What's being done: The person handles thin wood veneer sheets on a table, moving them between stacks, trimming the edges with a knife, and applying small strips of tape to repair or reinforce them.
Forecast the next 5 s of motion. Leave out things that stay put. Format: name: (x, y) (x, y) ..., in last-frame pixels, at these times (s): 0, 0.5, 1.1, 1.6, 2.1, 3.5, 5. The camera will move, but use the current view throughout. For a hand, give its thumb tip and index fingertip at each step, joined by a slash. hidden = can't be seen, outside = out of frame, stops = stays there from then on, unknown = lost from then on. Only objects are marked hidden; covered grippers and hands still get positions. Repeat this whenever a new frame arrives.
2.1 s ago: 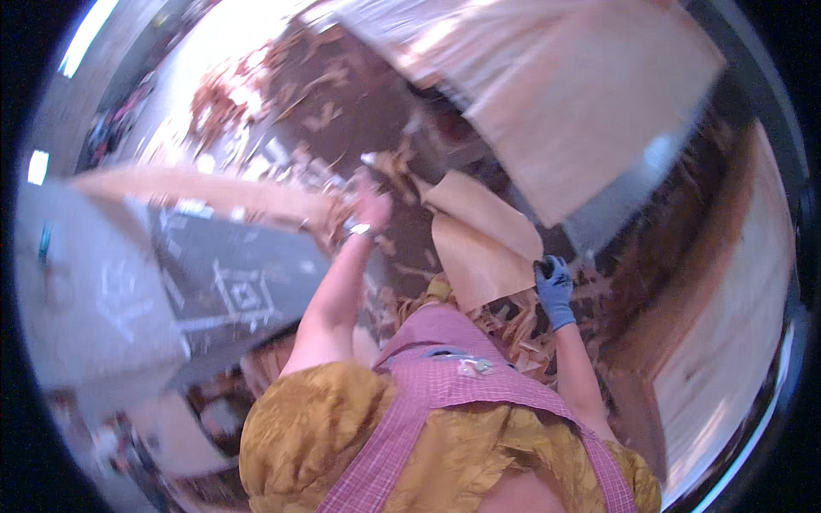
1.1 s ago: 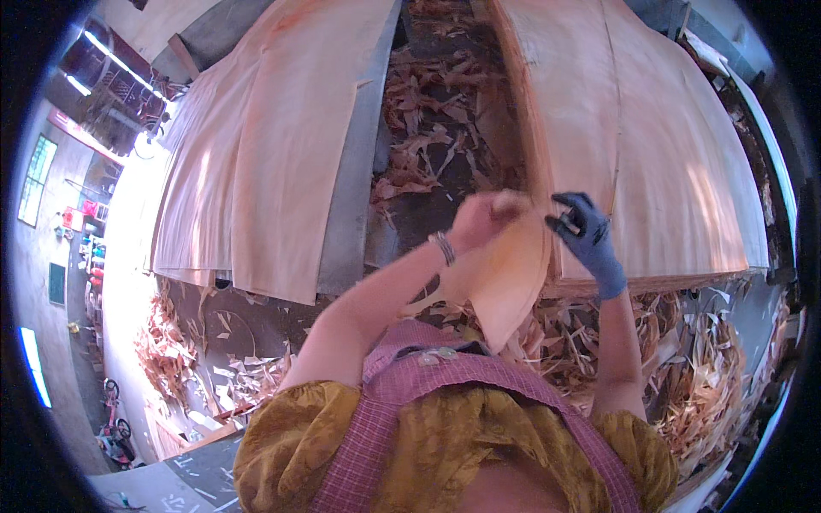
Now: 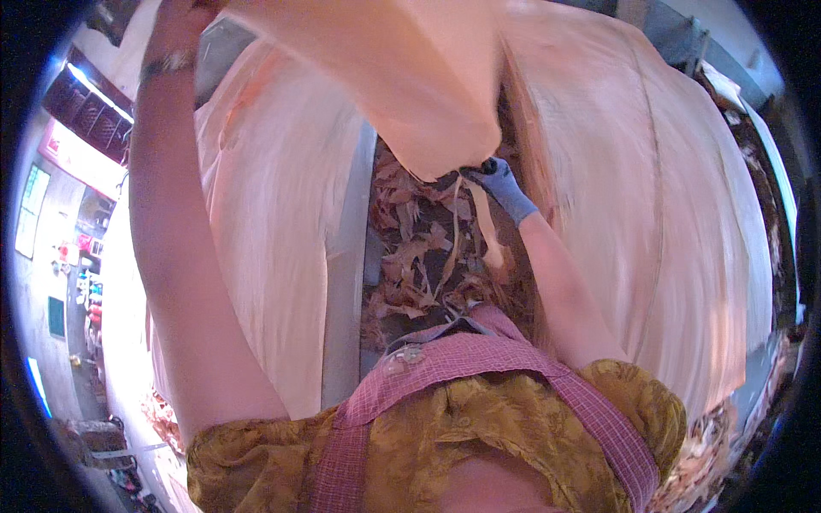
small veneer sheet: (410, 71) (218, 96) (219, 177) (218, 178) (249, 177) (308, 253) (309, 267)
utility knife: (485, 168) (335, 3) (257, 85) (250, 87) (316, 92) (363, 147) (271, 229)
left hand: outside (147, 201)/(151, 179) (246, 250)/(260, 238) (217, 239)/(222, 240) (263, 242)/(266, 245) (324, 323)/(333, 326) (352, 326)/(364, 325)
right hand: (463, 170)/(467, 155) (328, 11)/(323, 4) (253, 91)/(234, 95) (247, 90)/(230, 92) (311, 104)/(294, 102) (362, 153)/(364, 151) (274, 227)/(267, 228)

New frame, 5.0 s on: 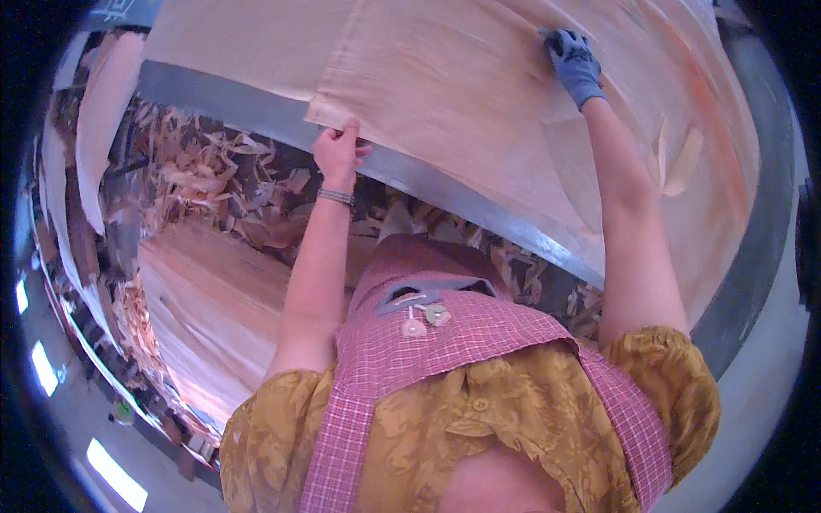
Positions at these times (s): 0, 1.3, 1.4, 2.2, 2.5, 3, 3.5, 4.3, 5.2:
small veneer sheet: (455, 96) (459, 98) (464, 100) (463, 94) (492, 89) stops
utility knife: (554, 42) (570, 61) (571, 61) (588, 49) (408, 58) (352, 82) (347, 83) (438, 70) (500, 118)
left hand: (358, 119)/(358, 134) (358, 106)/(359, 129) (359, 106)/(359, 130) (365, 113)/(352, 130) (367, 113)/(346, 97) (375, 111)/(357, 92) (373, 115)/(360, 91) (402, 103)/(384, 66) (439, 124)/(452, 91)
right hand: (555, 49)/(559, 38) (565, 60)/(568, 52) (564, 60)/(567, 53) (580, 48)/(592, 40) (421, 59)/(412, 41) (358, 74)/(347, 75) (355, 72)/(345, 73) (451, 75)/(450, 64) (502, 128)/(511, 123)

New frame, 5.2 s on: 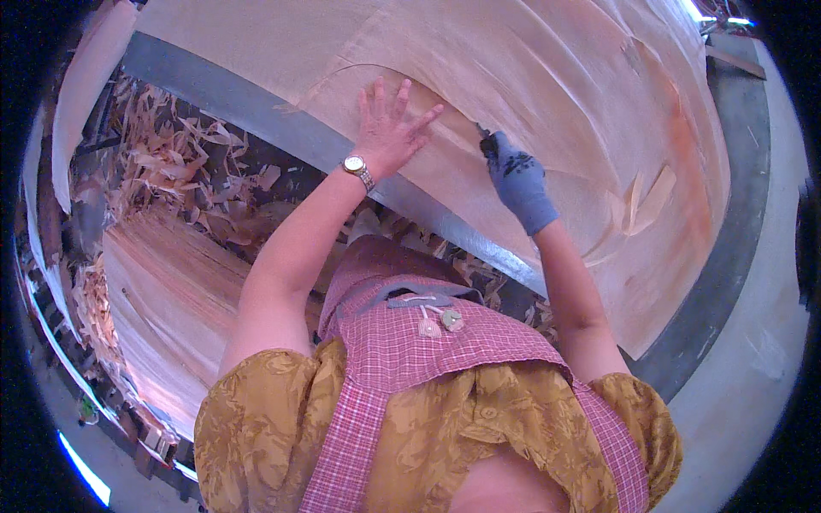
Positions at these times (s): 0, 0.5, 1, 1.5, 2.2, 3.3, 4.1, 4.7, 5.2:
small veneer sheet: (475, 96) (475, 96) (475, 96) (475, 96) (475, 96) (597, 118) (615, 83) stops
utility knife: (486, 139) (470, 129) (504, 202) (514, 260) (562, 262) (687, 184) (451, 94) hidden hidden
left hand: (425, 137)/(444, 107) (427, 153)/(447, 111) (430, 156)/(447, 114) (424, 157)/(443, 115) stops
right hand: (487, 149)/(495, 144) (474, 141)/(483, 138) (510, 213)/(513, 200) (514, 271)/(520, 255) (559, 262)/(566, 254) (684, 187)/(699, 179) (432, 84)/(430, 98) unknown

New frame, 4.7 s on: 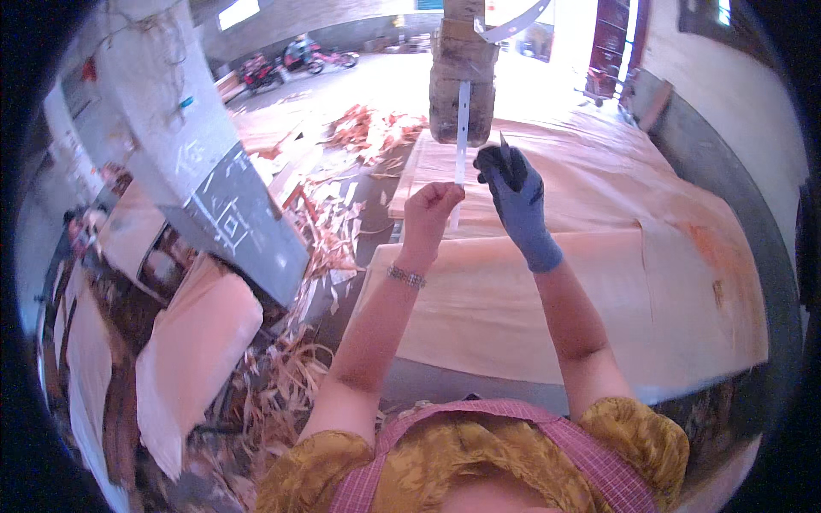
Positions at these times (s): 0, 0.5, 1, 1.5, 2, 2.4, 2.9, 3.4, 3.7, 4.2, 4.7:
utility knife: (505, 151) (476, 146) (492, 357) (570, 380) (629, 409) (620, 389) (611, 377) (650, 359) (644, 364) (687, 403) (692, 379)
white tape strip: (462, 147) (441, 263) (483, 275) (570, 319) (625, 450) (627, 389) (625, 370) (659, 379) (663, 382) (687, 403) (706, 376)
left hand: (457, 188)/(459, 191) (440, 331)/(444, 331) (380, 315)/(373, 323) (562, 342)/(585, 322) (621, 390)/(615, 395) (600, 371)/(593, 371) (598, 390)/(601, 372) (611, 371)/(616, 353) (635, 369)/(648, 353) (667, 404)/(680, 383) (671, 402)/(681, 376)
right hand: (486, 162)/(483, 159) (450, 152)/(447, 149) (473, 348)/(469, 345) (557, 384)/(554, 379) (615, 409)/(630, 384) (614, 393)/(610, 396) (606, 383)/(606, 389) (644, 364)/(640, 365) (642, 364)/(645, 362) (681, 407)/(681, 403) (686, 380)/(684, 380)

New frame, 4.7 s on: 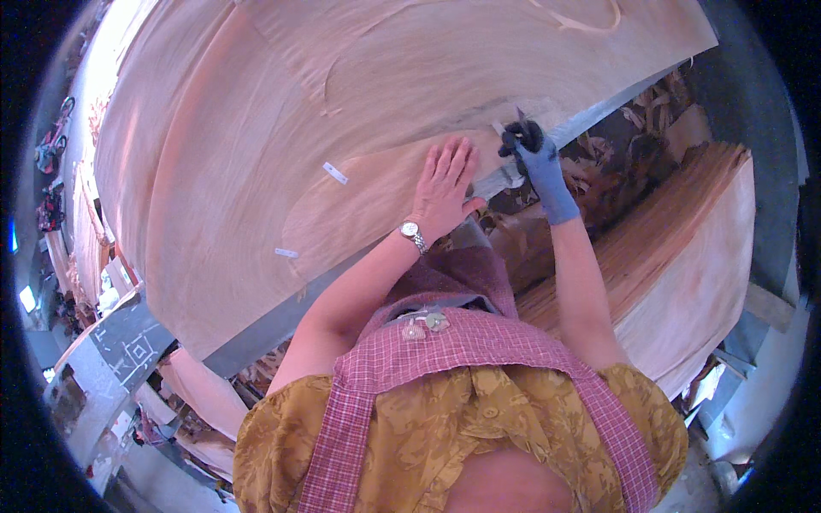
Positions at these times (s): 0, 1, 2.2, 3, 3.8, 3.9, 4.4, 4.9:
utility knife: (526, 128) (523, 169) (392, 245) (431, 218) (473, 232) (500, 243) (548, 115) (558, 92)
large veneer sheet: (353, 135) (353, 135) (353, 135) (327, 135) (325, 137) (328, 131) (349, 132) (388, 178)
curved veneer patch: (391, 192) (391, 192) (391, 192) (391, 166) (385, 198) (381, 191) (386, 196) (419, 216)
ragged veneer offcut: hidden hidden hidden hidden (418, 227) (441, 227) hidden hidden
white tape strip: (511, 173) (509, 204) (317, 330) (266, 401) stops
left hand: (482, 201)/(476, 149) (466, 151)/(489, 118) (377, 122)/(366, 92) (367, 201)/(360, 198) (341, 195)/(342, 187) (327, 193)/(329, 187) (268, 198)/(243, 182) (298, 230)/(271, 210)
right hand: (509, 136)/(508, 134) (507, 177)/(505, 168) (366, 259)/(379, 240) (420, 224)/(429, 207) (459, 222)/(456, 219) (487, 232)/(488, 227) (546, 116)/(556, 96) (560, 104)/(561, 77)

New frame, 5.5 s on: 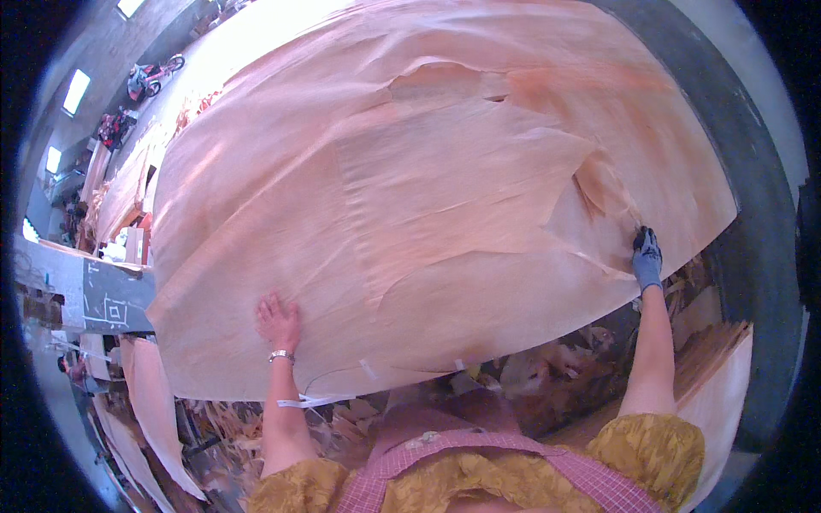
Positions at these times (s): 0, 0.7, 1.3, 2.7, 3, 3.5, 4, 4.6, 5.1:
small veneer sheet: (455, 199) (455, 199) (455, 199) (455, 199) (455, 199) (455, 199) (455, 199) (455, 199) (532, 266)
utility knife: (640, 239) (657, 203) (683, 229) (636, 169) (650, 168) (609, 136) (600, 142) (596, 203) (626, 229)
large veneer sheet with a hole: (410, 109) (436, 135) (459, 158) (529, 153) stops
white tape strip: (301, 403) (301, 403) (301, 403) (523, 238) (599, 196) (578, 161) (581, 161) (524, 301) (467, 368)
left hand: (296, 305)/(271, 290) (310, 284)/(285, 272) (332, 332)/(302, 321) (573, 79)/(550, 70) (581, 152)/(568, 129) (578, 146)/(577, 131) (580, 153)/(587, 141) (487, 155)/(477, 140) (454, 236)/(445, 209)
right hand: (641, 239)/(648, 227) (655, 203)/(661, 193) (680, 227)/(683, 215) (637, 182)/(625, 184) (645, 170)/(642, 172) (602, 143)/(598, 149) (598, 147)/(600, 150) (590, 225)/(585, 200) (625, 233)/(625, 222)

